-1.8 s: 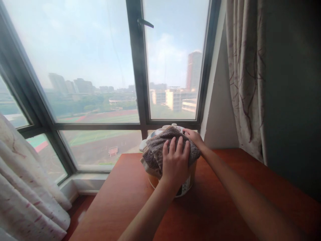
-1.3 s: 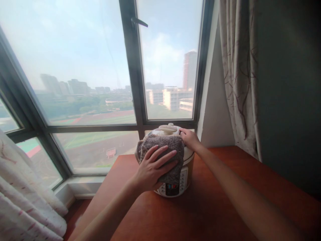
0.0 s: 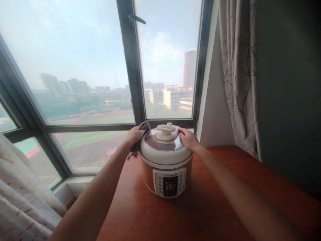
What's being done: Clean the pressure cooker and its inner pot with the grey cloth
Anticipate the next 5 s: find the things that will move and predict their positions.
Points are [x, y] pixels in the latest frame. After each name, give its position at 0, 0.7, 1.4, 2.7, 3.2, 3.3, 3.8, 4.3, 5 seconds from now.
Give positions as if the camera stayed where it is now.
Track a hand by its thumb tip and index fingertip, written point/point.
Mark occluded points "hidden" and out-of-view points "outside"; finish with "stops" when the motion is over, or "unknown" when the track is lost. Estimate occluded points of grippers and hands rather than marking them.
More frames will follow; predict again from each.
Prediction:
grey cloth: [140, 136] [144, 138] [147, 141] [164, 123] [162, 123] [161, 122] [154, 126] [147, 129] [142, 145]
left hand: [148, 129]/[147, 133] [158, 139]/[162, 132] [152, 142]/[155, 132] [167, 122]/[168, 123] [165, 123]/[163, 127] [164, 123]/[161, 127] unknown

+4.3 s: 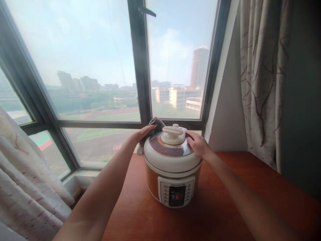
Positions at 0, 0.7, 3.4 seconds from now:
grey cloth: [152, 129] [146, 147] [148, 183]
left hand: [159, 125]/[159, 132] [154, 160]/[157, 141] [166, 190]/[148, 177]

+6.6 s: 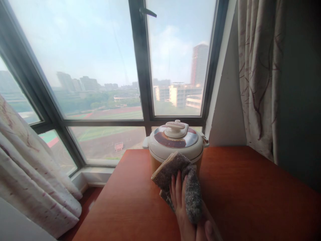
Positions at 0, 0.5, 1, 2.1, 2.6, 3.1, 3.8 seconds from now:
grey cloth: [180, 182] [181, 188] [220, 198] [178, 191] [199, 158] [175, 186] [203, 185]
left hand: [198, 207]/[184, 178] [186, 212]/[175, 184] [141, 154]/[140, 147] unknown

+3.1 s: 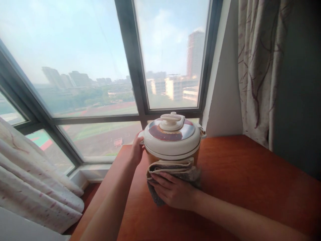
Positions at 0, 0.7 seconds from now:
grey cloth: [172, 179] [201, 176]
right hand: [160, 194]/[153, 187] [201, 184]/[193, 186]

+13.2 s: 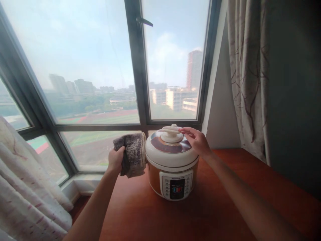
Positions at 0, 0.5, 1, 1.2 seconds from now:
grey cloth: [131, 154] [138, 142] [140, 146] [141, 147]
left hand: [125, 147]/[124, 148] [136, 133]/[136, 132] [144, 137]/[139, 132] [144, 139]/[139, 134]
right hand: [184, 135]/[180, 131] [183, 131]/[178, 129] [162, 133]/[166, 129] [163, 134]/[166, 130]

